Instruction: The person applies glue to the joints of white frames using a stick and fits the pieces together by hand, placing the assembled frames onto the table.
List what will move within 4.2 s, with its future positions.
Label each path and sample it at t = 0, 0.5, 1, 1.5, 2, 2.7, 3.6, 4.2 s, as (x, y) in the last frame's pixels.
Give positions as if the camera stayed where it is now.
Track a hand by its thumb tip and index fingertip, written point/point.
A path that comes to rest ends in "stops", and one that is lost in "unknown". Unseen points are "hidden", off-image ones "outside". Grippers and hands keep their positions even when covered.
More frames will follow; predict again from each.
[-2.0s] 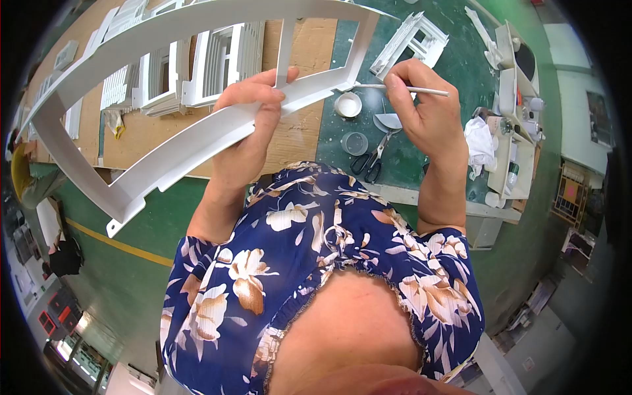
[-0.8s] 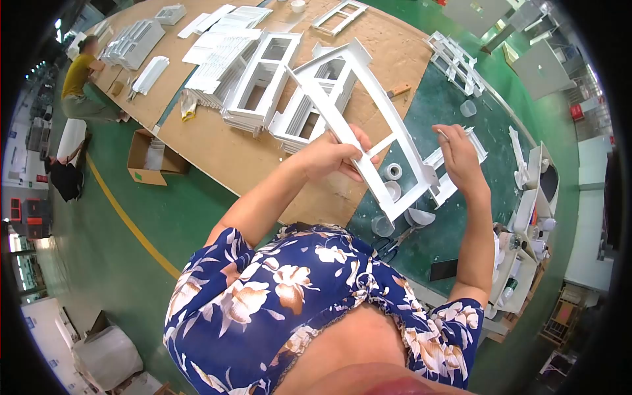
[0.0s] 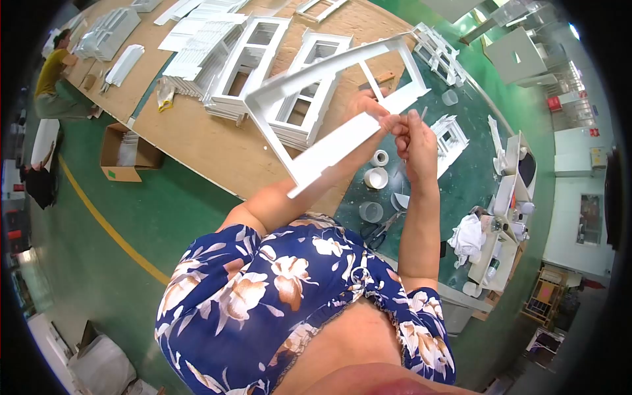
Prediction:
thin white glue stick: (421, 118) (383, 66) (357, 53) (344, 51) (340, 53) (424, 204) (392, 190) (397, 193)
white rectangular frame: (336, 107) (303, 90) (300, 81) (293, 75) (305, 77) (320, 80) stops
left hand: (392, 119)/(382, 113) (355, 112)/(340, 85) (287, 143)/(297, 130) (286, 126)/(288, 122) (285, 134)/(287, 140) (366, 157)/(362, 159) (427, 146)/(425, 135) (445, 124)/(441, 126)
right hand: (414, 110)/(395, 120) (367, 73)/(364, 83) (355, 59)/(358, 78) (343, 54)/(352, 62) (336, 53)/(346, 65) (424, 201)/(420, 198) (390, 186)/(390, 186) (394, 188)/(390, 186)

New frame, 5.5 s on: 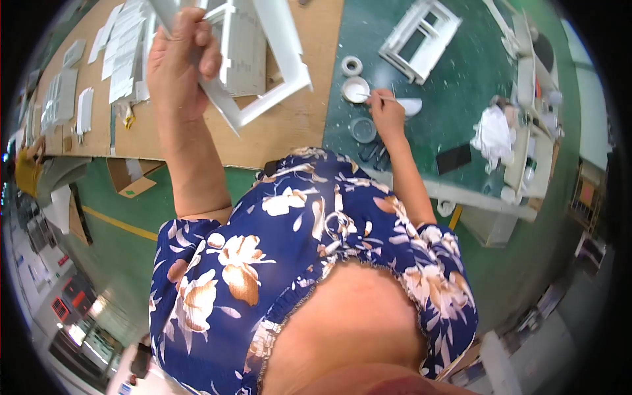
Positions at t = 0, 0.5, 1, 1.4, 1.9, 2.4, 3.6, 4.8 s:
thin white glue stick: (380, 98) (409, 94) (357, 122) (349, 120) (354, 123) (350, 127) (482, 64) (467, 57)
white rectangular frame: (237, 44) (222, 60) (192, 90) (178, 92) (179, 87) (166, 89) (231, 75) (211, 67)
left hand: (178, 19)/(202, 13) (157, 21)/(182, 14) (104, 78)/(134, 58) (101, 84)/(130, 60) (100, 87)/(122, 65) (95, 95)/(117, 71) (203, 35)/outside (196, 49)/outside
right hand: (372, 91)/(371, 92) (416, 90)/(408, 87) (359, 121)/(356, 116) (333, 116)/(337, 114) (343, 120)/(347, 118) (333, 119)/(336, 118) (498, 68)/(487, 54) (476, 51)/(465, 44)

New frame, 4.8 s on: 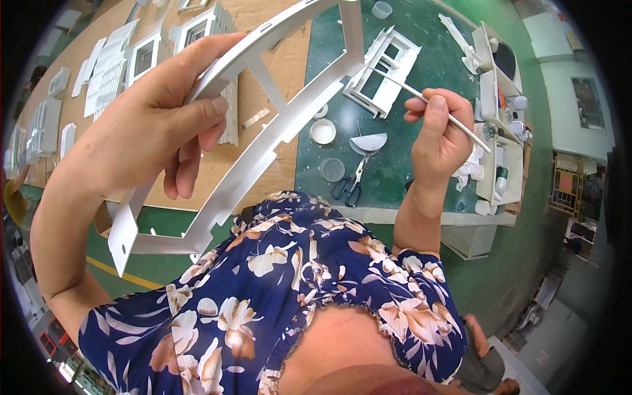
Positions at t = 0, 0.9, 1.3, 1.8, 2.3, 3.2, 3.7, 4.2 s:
thin white glue stick: (431, 103) (238, 85) (213, 48) (232, 60) (378, 133) (350, 139) (349, 141) (368, 147)
white rectangular frame: (235, 128) (189, 97) (192, 65) (204, 74) (194, 58) stops
white rectangular frame: (382, 72) (382, 72) (382, 72) (382, 72) (382, 72) (397, 69) (399, 68) (436, 44)
left hand: (217, 108)/(242, 46) (170, 82)/(178, 69) (173, 61)/(174, 63) (182, 67)/(180, 69) (252, 101)/(252, 97) (384, 70)/(368, 58) (381, 63)/(371, 53) (399, 29)/(393, 38)
right hand: (438, 97)/(429, 91) (231, 91)/(240, 103) (213, 59)/(226, 56) (224, 66)/(245, 64) (383, 126)/(372, 128) (346, 135)/(344, 134) (346, 137)/(346, 136) (361, 146)/(358, 140)

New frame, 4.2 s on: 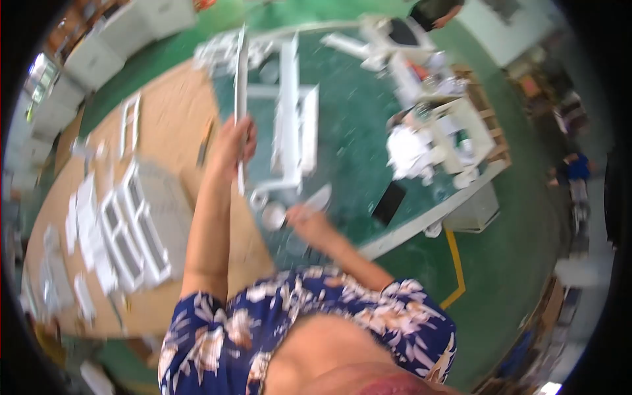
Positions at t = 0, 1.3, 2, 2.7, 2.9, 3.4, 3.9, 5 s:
thin white glue stick: (298, 216) (246, 261) (249, 270) (201, 207) (216, 204) (293, 217) (271, 227) (266, 233)
white rectangular frame: (269, 114) (123, 331) (125, 330) (177, 285) (175, 299) (165, 289) stops
left hand: (247, 117)/(248, 127) (126, 285)/(131, 273) (131, 277)/(136, 270) (195, 250)/(189, 250) (197, 260)/(191, 261) (154, 270)/(158, 241) (148, 269)/(148, 241) (155, 269)/(157, 239)
right hand: (291, 220)/(289, 214) (244, 256)/(242, 253) (248, 264)/(246, 263) (211, 234)/(196, 211) (215, 223)/(199, 204) (316, 219)/(296, 208) (270, 226)/(267, 223) (263, 232)/(259, 231)

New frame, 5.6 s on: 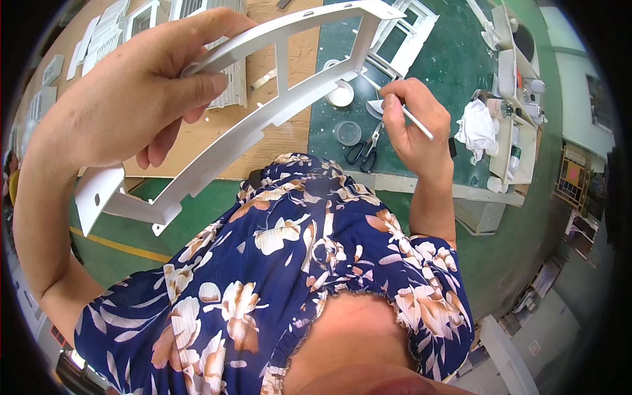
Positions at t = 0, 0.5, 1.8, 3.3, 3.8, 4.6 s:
thin white glue stick: (397, 103) (423, 103) (204, 8) (318, 110) (322, 110) (350, 101)
white rectangular frame: (232, 104) (229, 103) (143, 52) outside stops
white rectangular frame: (401, 39) (401, 39) (401, 39) (392, 8) (394, 1) (145, 52)
left hand: (219, 69)/(248, 26) (214, 78)/(247, 37) (158, 38)/(159, 44) (371, 13)/(355, 1) outside outside
right hand: (390, 100)/(389, 97) (420, 103)/(415, 98) (205, 14)/(222, 12) (309, 102)/(313, 105) (316, 101)/(319, 105) (347, 98)/(346, 97)

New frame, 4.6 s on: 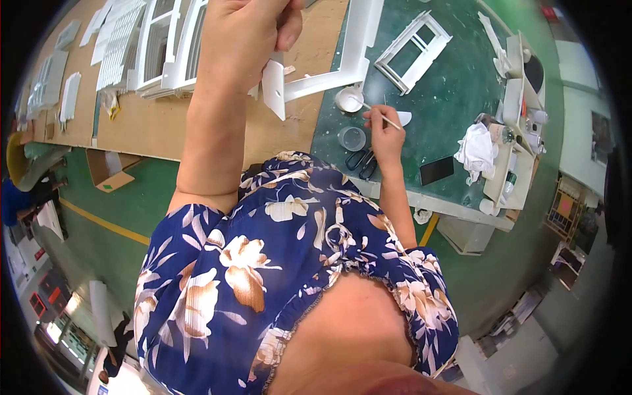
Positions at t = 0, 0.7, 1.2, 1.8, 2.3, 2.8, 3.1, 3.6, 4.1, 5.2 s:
thin white glue stick: (376, 113) (438, 134) (410, 143) (402, 138) (470, 160) (530, 154) (500, 131) (476, 111) (474, 109) (488, 121)
white rectangular frame: (316, 35) (330, 56) (339, 64) (334, 58) (339, 25) (362, 72) (350, 83) (344, 88) (348, 83) (322, 69)
left hand: outside outside (344, 24)/(362, 1) (343, 23)/(350, 2) (345, 3)/outside (348, 39)/(345, 50) (346, 45)/(340, 56) (355, 53)/(346, 64) (362, 54)/(351, 62) (313, 38)/(312, 36)
right hand: (375, 109)/(372, 108) (452, 144)/(443, 131) (403, 142)/(403, 137) (391, 134)/(395, 133) (482, 192)/(475, 157) (534, 163)/(538, 152) (505, 131)/(503, 122) (475, 106)/(474, 102) (472, 106)/(472, 104) (489, 111)/(483, 100)

